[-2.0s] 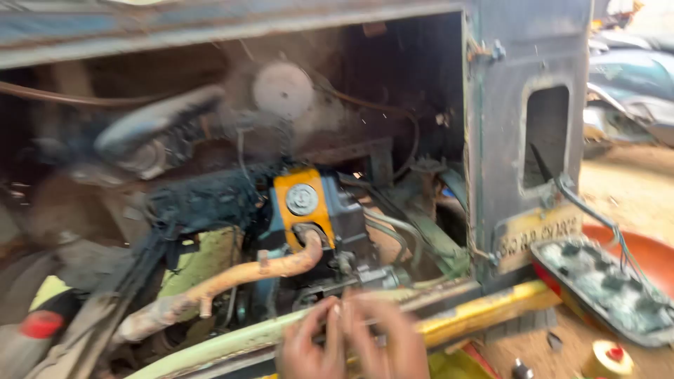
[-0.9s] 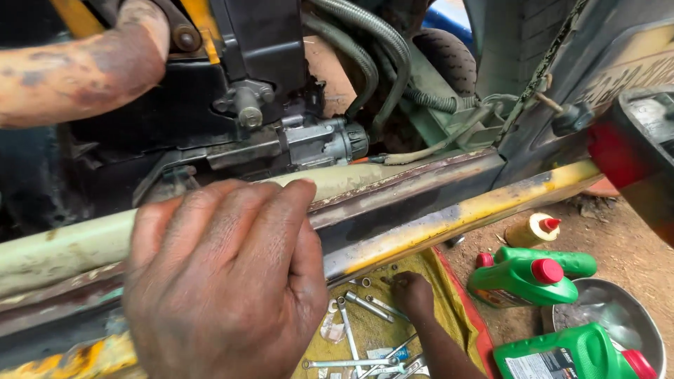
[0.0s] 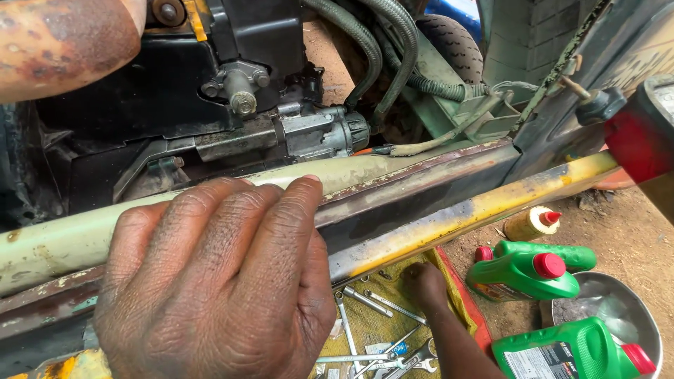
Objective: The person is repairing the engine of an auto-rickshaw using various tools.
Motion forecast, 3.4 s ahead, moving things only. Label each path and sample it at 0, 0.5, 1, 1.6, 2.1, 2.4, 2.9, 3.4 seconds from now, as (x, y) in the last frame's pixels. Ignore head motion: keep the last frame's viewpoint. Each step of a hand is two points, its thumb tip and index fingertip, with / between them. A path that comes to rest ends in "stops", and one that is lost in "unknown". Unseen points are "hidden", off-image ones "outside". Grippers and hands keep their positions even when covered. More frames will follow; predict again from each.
small metal nut: hidden hidden (388, 286) (426, 374) outside (435, 367) outside (310, 374)
left hand: (296, 221)/(305, 186) (308, 223)/(307, 182) (381, 366)/(402, 338) outside/(376, 356) outside outside outside/(356, 360) outside/(257, 297)
right hand: (404, 274)/(406, 265) (396, 280)/(393, 273) (396, 288)/(389, 285) (444, 378)/(418, 363) outside (450, 368)/(421, 333) outside outside/(354, 372)

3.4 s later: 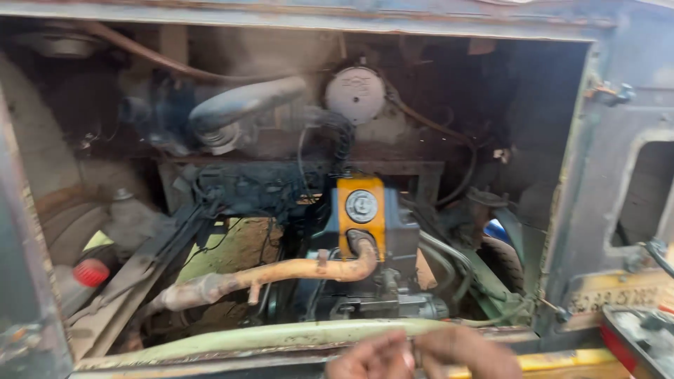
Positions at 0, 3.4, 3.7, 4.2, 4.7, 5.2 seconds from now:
left hand: (403, 338)/(396, 321) (335, 297)/(335, 294) (332, 300)/(334, 286) (354, 306)/(354, 296) (354, 302)/(355, 293) (351, 321)/(351, 309)
right hand: (431, 361)/(424, 340) outside outside outside (438, 355)/(435, 347) (384, 253)/(384, 244)

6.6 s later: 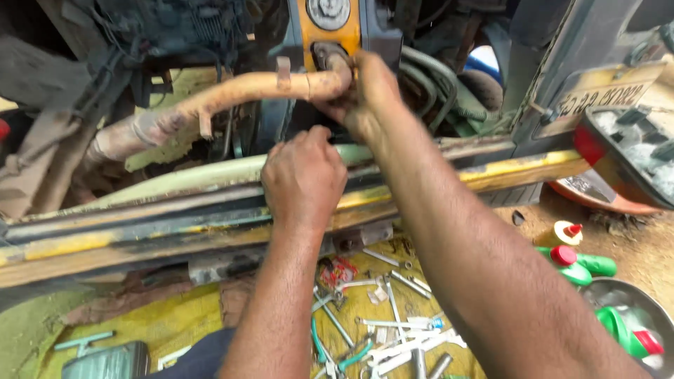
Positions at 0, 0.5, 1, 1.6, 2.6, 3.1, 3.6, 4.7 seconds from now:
dark grey scrap piece: hidden hidden hidden hidden hidden (419, 378) (471, 329) (474, 320)
left hand: (324, 144)/(324, 139) (321, 142)/(322, 136) (317, 141)/(318, 133) (313, 144)/(314, 139) (316, 141)/(318, 136) (340, 137)/(342, 133) (343, 135)/(343, 130) (343, 145)/(343, 144)
right hand: (355, 53)/(335, 61) (358, 63)/(331, 72) (349, 52)/(335, 68) (344, 49)/(332, 63) outside (396, 357)/(399, 346) (444, 313)/(452, 308) (370, 298)/(361, 284)

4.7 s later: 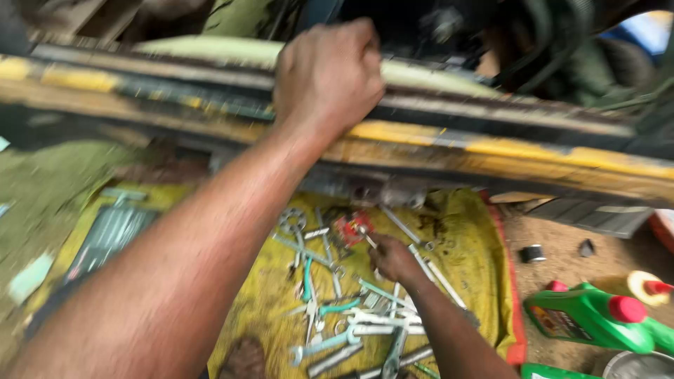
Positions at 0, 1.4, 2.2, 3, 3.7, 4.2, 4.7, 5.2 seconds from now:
small silver combination spanner: (371, 242) hidden outside (401, 26) outside outside outside outside
left hand: (367, 48)/(370, 50) (382, 31)/outside (370, 33)/outside (366, 29)/outside (363, 35)/outside (363, 32)/outside (367, 33)/outside (369, 26)/outside

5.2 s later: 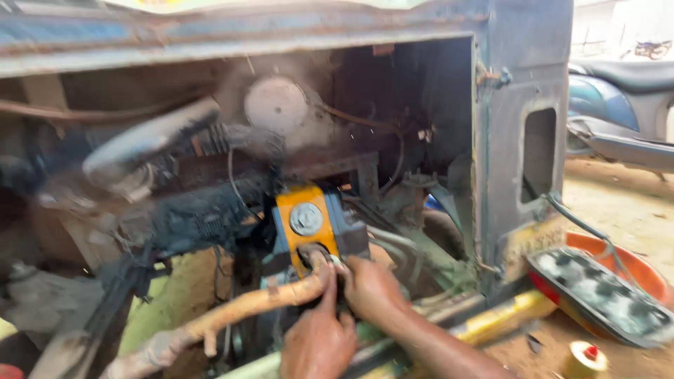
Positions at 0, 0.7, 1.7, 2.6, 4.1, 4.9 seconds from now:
small silver combination spanner: (341, 265) (348, 260) (349, 263) (353, 271) (360, 267) (359, 250)
left hand: (348, 313)/(327, 261) (352, 313)/(329, 263) (351, 310)/(328, 257) (354, 316)/(330, 263) (170, 320)/(158, 354) (167, 319)/(158, 347)
right hand: (345, 265)/(350, 268) (347, 266)/(350, 264) (352, 261)/(353, 261) (353, 264)/(353, 263) (358, 268)/(357, 264) (348, 258)/(355, 250)

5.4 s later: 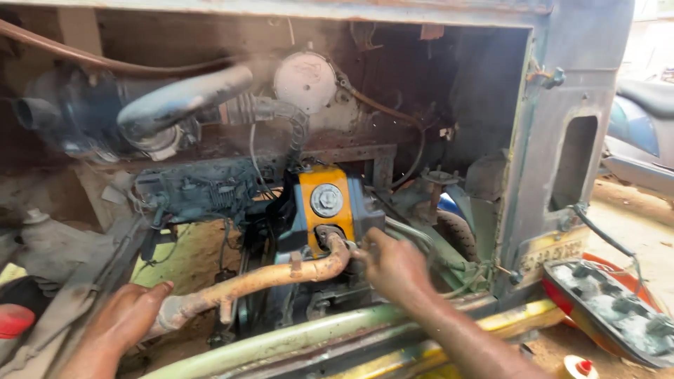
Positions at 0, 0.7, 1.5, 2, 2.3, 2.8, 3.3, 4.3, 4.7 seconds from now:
small silver combination spanner: (364, 255) (370, 256) (332, 175) (348, 184) (359, 183) (367, 193) (353, 176) (341, 177) (328, 175)
left hand: (168, 281)/(163, 308) (167, 282)/(159, 304) (173, 294)/(183, 273) (166, 298)/(174, 285) (179, 277)/(173, 297) (176, 274)/(169, 303) (179, 273)/(173, 300) stops
right hand: (359, 250)/(366, 246) (366, 254)/(369, 245) (324, 234)/(330, 228) (322, 244)/(335, 234) (324, 228)/(335, 225) (324, 223)/(328, 215) (330, 234)/(334, 215) (333, 229)/(335, 217) (334, 228)/(339, 220)

